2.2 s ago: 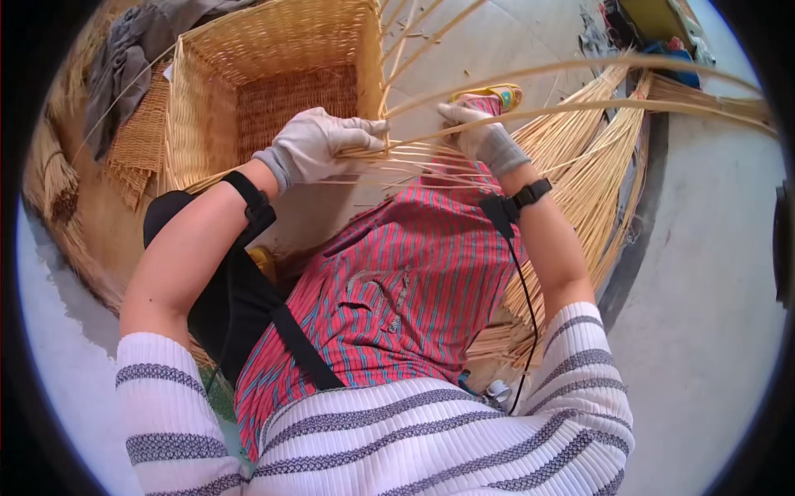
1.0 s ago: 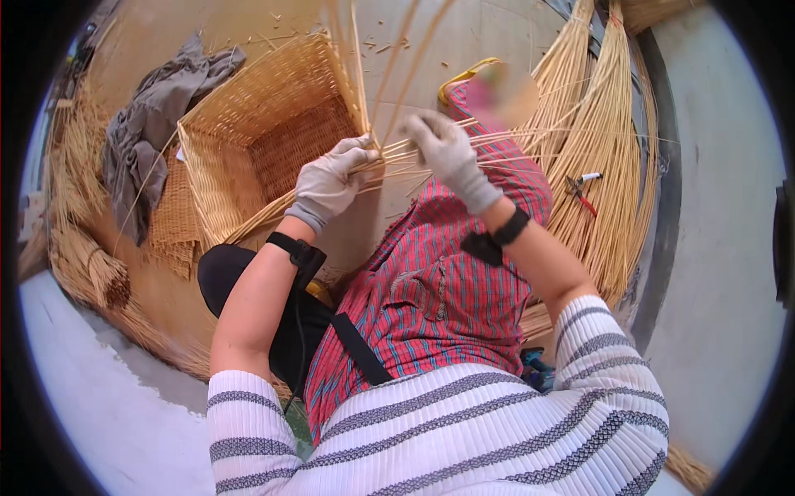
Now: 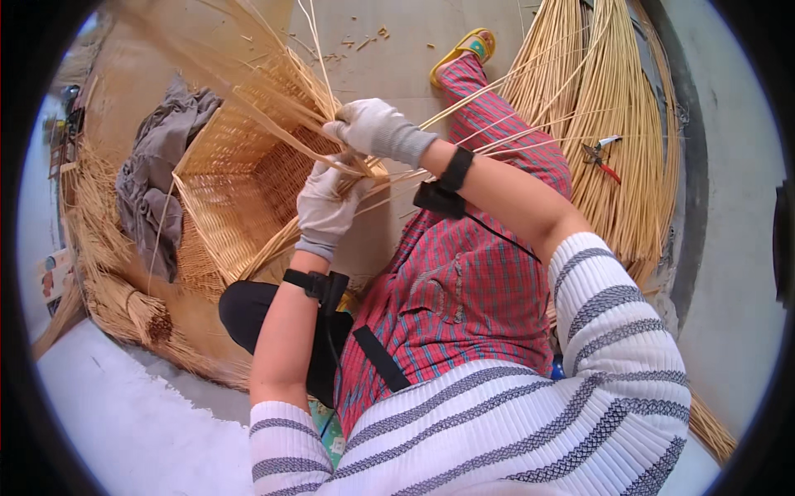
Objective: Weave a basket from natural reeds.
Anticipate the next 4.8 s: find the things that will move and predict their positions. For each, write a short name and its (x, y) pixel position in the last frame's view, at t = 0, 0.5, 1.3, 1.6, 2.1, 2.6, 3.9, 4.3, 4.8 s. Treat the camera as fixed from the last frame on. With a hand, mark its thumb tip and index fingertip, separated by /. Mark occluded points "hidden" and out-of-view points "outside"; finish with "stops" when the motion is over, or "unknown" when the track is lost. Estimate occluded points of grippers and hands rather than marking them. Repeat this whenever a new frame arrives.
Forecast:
rectangular woven reed basket: (267, 167) (265, 172) (258, 168) (264, 167) (267, 167) (269, 176) (281, 186) (281, 182) (292, 176)
left hand: (367, 185)/(356, 161) (369, 183)/(353, 158) (372, 197)/(351, 158) (361, 200)/(361, 186) (364, 191)/(365, 182) (372, 205)/(363, 198) (379, 183)/(377, 167) (364, 178)/(363, 153) (355, 185)/(357, 156)
right hand: (325, 125)/(345, 131) (304, 125)/(259, 107) (350, 139)/(327, 104) (354, 162)/(367, 147) (361, 167)/(385, 152) (355, 174)/(379, 178) (395, 124)/(413, 110) (449, 234)/(448, 233) (442, 234)/(441, 223)

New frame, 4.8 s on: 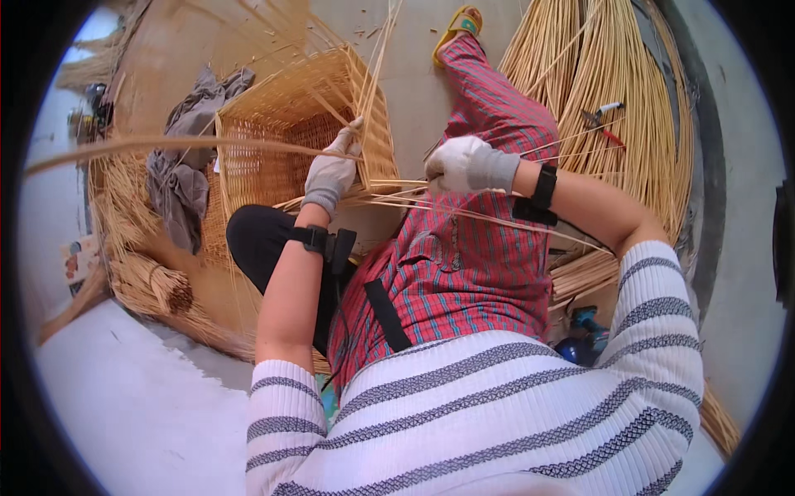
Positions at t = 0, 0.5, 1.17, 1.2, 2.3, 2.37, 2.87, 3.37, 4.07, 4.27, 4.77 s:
rectangular woven reed basket: (302, 136) (298, 140) (299, 138) (299, 137) (300, 135) (297, 136) (299, 136) (306, 148) (316, 166) (319, 170) (319, 171)
left hand: (358, 145)/(359, 119) (353, 156)/(354, 131) (354, 157)/(353, 126) (356, 158)/(354, 126) (359, 128)/(357, 115) (366, 134)/(358, 118) (357, 149)/(357, 117) (362, 228)/(356, 214) (339, 212)/(338, 202) (361, 186)/(357, 183) (387, 177)/(384, 159)
right hand: (436, 185)/(436, 178) (369, 137)/(379, 119) (339, 92)/(323, 74) (344, 80)/(333, 62) (351, 160)/(355, 146) (363, 136)/(364, 132) (357, 151)/(354, 146) (318, 202)/(321, 203) (397, 193)/(400, 189) (359, 157)/(362, 144) (424, 97)/(424, 96)

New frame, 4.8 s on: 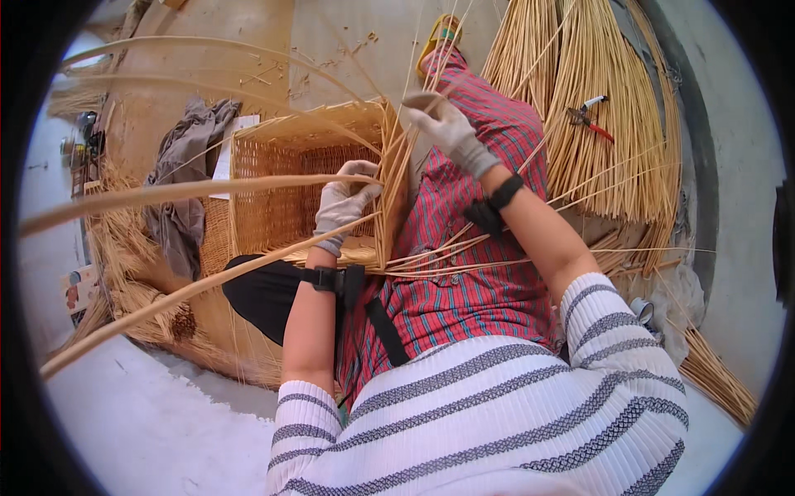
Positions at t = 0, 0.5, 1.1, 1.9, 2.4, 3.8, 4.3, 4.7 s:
left hand: (380, 189)/(375, 172) (379, 188)/(381, 172) (375, 185)/(374, 162) (393, 182)/(384, 157) (381, 178)/(378, 152) (383, 147)/(380, 142) (372, 148)/(375, 143) (369, 152)/(373, 131)
right hand: (409, 108)/(410, 107) (405, 149)/(414, 145) (372, 144)/(341, 122) (374, 135)/(382, 131) (398, 153)/(401, 138) (389, 98)/(409, 90) (395, 117)/(400, 115) (362, 104)/(344, 87)

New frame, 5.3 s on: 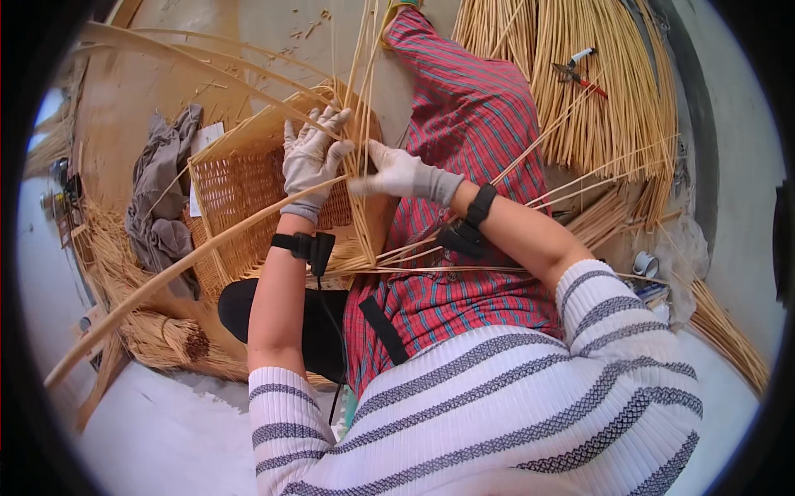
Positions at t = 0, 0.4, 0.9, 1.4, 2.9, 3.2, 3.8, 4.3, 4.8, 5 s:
left hand: (352, 140)/(347, 112) (343, 132)/(342, 112) (349, 126)/(346, 115) (317, 122)/(324, 123) (330, 102)/(338, 110) (335, 112)/(340, 107) (337, 116)/(338, 98) (348, 121)/(333, 98) (332, 109)/(335, 84) (307, 113)/(331, 88)
right hand: (343, 187)/(347, 143) (342, 199)/(354, 152) (330, 142)/(332, 127) (313, 128)/(307, 94) (338, 62)/(328, 39) (307, 63)/(291, 29) (328, 69)/(356, 57) (334, 191)/(363, 158) (345, 87)/(355, 54) (299, 103)/(311, 42)

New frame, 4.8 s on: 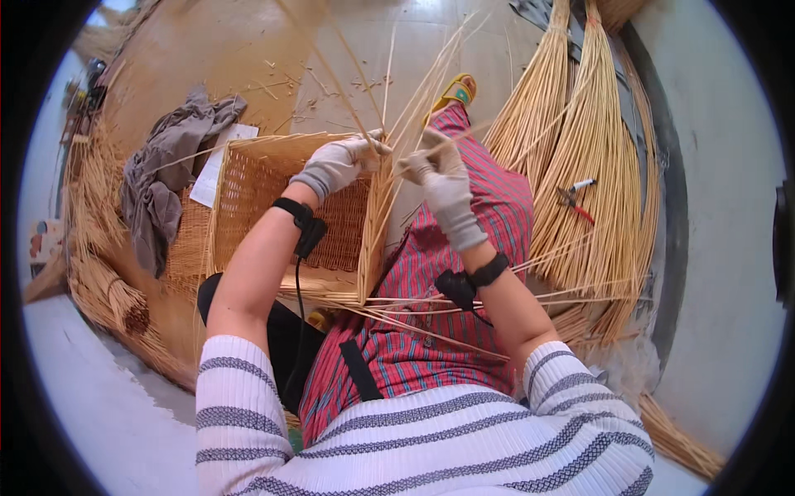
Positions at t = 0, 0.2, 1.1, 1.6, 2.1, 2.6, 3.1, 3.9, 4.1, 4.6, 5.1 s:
rectangular woven reed basket: (298, 213) (297, 215) (299, 215) (327, 172) (284, 152) (284, 155) (292, 156) (284, 162) (287, 161) (285, 164) (284, 167)
left hand: (372, 166)/(384, 146) (351, 160)/(380, 148) (359, 186)/(381, 162) (353, 279)/(355, 282) (214, 223)/(207, 214) (224, 209)/(215, 201) (248, 223)/(253, 237) (254, 237)/(256, 254) (236, 225)/(219, 227) (350, 212)/(340, 183) (348, 214)/(339, 197)
right hand: (403, 154)/(419, 130) (357, 148)/(388, 102) (391, 127)/(395, 135) (444, 148)/(447, 157) (364, 73)/(361, 87) (371, 106)/(374, 117) (386, 172)/(388, 181) (389, 160)/(388, 174) (383, 155)/(384, 165) (386, 161)/(384, 172) (381, 169)/(383, 178)

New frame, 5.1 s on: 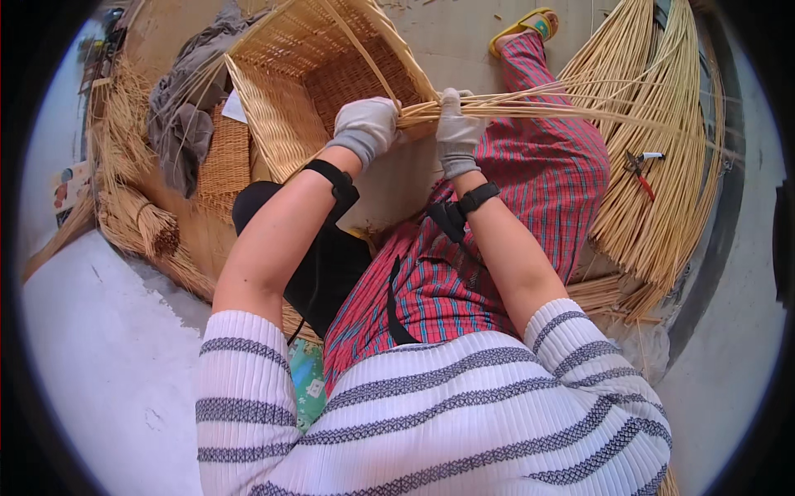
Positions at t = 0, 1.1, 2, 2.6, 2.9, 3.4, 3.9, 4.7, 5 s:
left hand: (401, 135)/(392, 115) (421, 126)/(429, 98) (438, 110)/(433, 98) (442, 108)/(437, 98) (442, 110)/(436, 101) (445, 109)/(432, 101) (398, 58)/(404, 44) (433, 35)/(439, 28) (385, 55)/(389, 45)
right hand: (444, 91)/(445, 100) (456, 90)/(447, 106) (502, 94)/(500, 104) (466, 119)/(461, 106) (449, 82)/(450, 75) (435, 83)/(438, 78) (441, 83)/(444, 78) (441, 77)/(442, 69) (430, 78)/(430, 72)

